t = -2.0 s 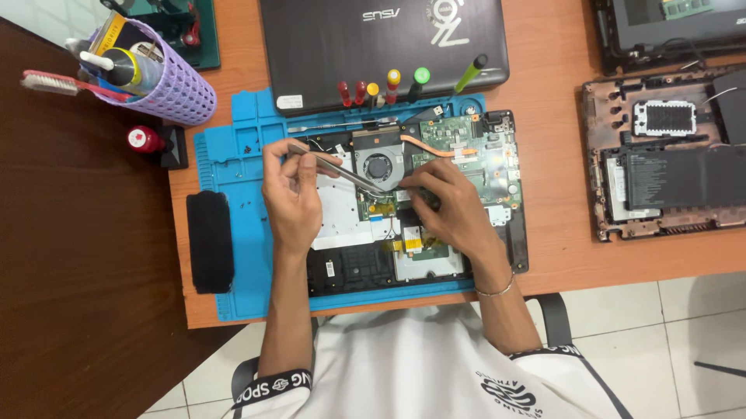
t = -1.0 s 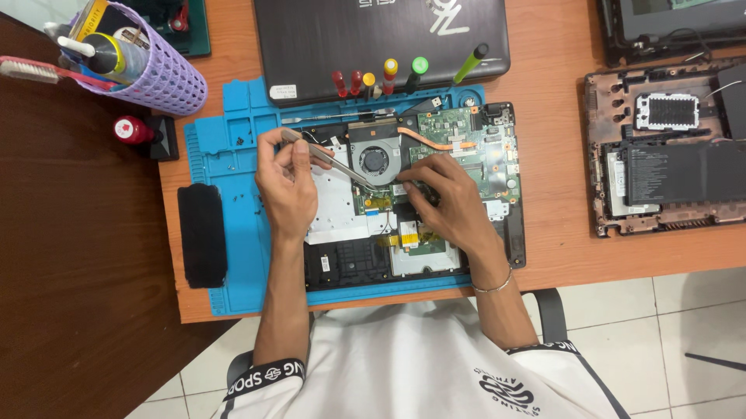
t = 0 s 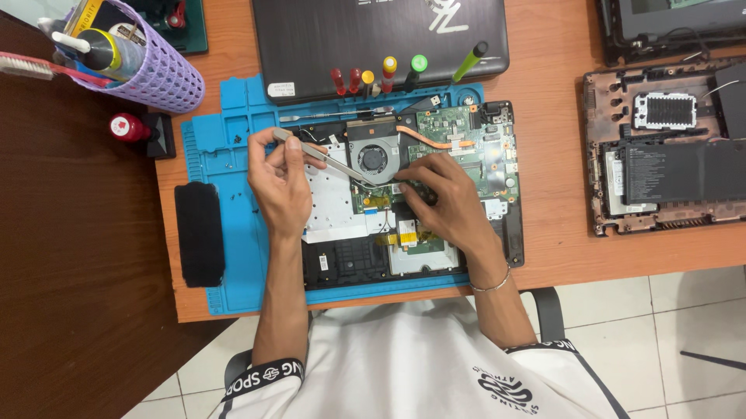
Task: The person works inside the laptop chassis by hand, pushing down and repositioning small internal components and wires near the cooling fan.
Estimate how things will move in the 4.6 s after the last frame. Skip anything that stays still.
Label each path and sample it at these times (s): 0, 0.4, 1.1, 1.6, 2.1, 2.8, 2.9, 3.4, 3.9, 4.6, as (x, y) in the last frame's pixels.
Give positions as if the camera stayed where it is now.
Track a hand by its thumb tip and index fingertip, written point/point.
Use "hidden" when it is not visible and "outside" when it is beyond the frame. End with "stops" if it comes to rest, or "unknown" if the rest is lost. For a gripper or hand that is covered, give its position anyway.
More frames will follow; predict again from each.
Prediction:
metal tweezers: (325, 158) (317, 157) (388, 100) (437, 50) (445, 43) (459, 50) (458, 53) (445, 57) stops
left hand: (294, 140)/(291, 137) (284, 139)/(281, 136) (375, 95)/(358, 81) (446, 42)/(437, 33) (451, 38)/(448, 28) (461, 53)/(462, 42) (462, 58)/(460, 45) (408, 120)/(394, 118) (351, 178)/(356, 168) (362, 181)/(362, 174)
right hand: (402, 189)/(399, 177) (401, 194)/(397, 182) (441, 152)/(445, 128) (458, 121)/(464, 96) (461, 116)/(466, 91) (462, 115)/(467, 91) (461, 119)/(468, 90) (445, 147)/(447, 123) (404, 197)/(403, 187) (405, 204)/(396, 190)

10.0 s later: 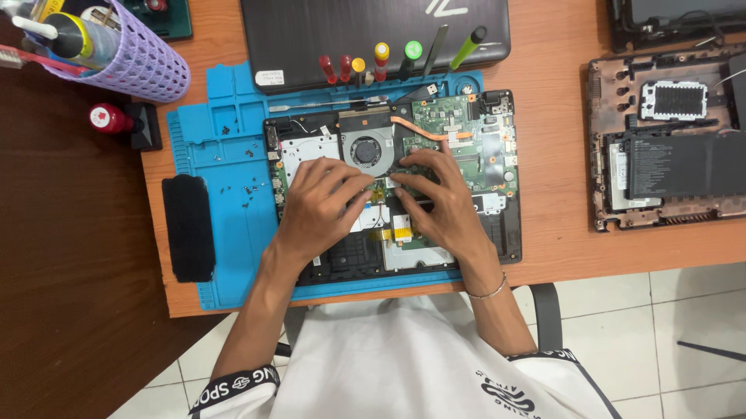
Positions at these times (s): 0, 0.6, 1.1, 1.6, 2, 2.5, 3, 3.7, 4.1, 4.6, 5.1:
left hand: (366, 194)/(367, 181) (365, 195)/(373, 185) (363, 194)/(372, 184) (365, 193)/(373, 182) (365, 195)/(375, 182) (371, 198)/(378, 182) (373, 197)/(379, 183) (351, 199)/(358, 186) (340, 203)/(349, 184) (345, 206)/(353, 181) (342, 200)/(349, 179)

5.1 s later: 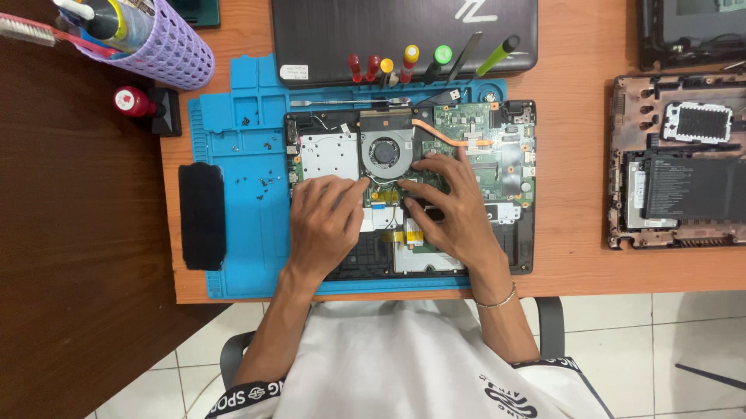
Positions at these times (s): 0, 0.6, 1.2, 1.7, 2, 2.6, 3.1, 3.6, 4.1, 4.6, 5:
left hand: (357, 199)/(365, 178) (366, 208)/(373, 186) (369, 207)/(375, 181) stops
right hand: (407, 205)/(402, 186) (407, 204)/(400, 185) (407, 205)/(400, 186) (407, 206)/(400, 185) (406, 208)/(399, 187) (405, 210)/(390, 192) (402, 210)/(393, 188) (405, 211)/(391, 190) (405, 209)/(390, 191) (406, 212)/(389, 195) (403, 210)/(387, 186)

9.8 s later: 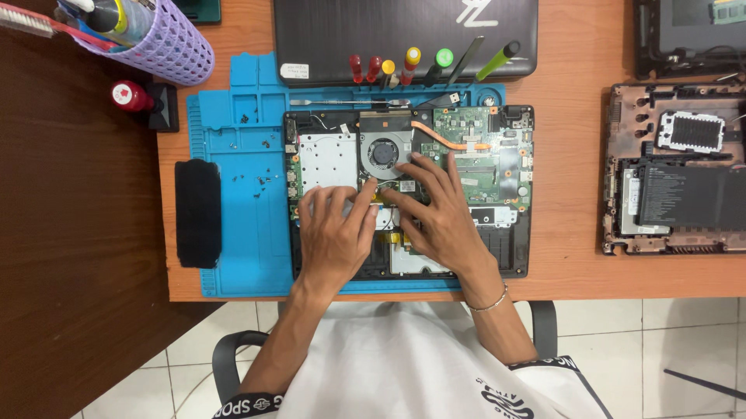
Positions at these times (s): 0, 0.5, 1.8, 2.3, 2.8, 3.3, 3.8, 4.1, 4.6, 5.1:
left hand: (373, 209)/(372, 183) (356, 194)/(362, 170) (367, 208)/(372, 186) (370, 211)/(375, 192) (370, 206)/(373, 187) (360, 204)/(362, 182) stops

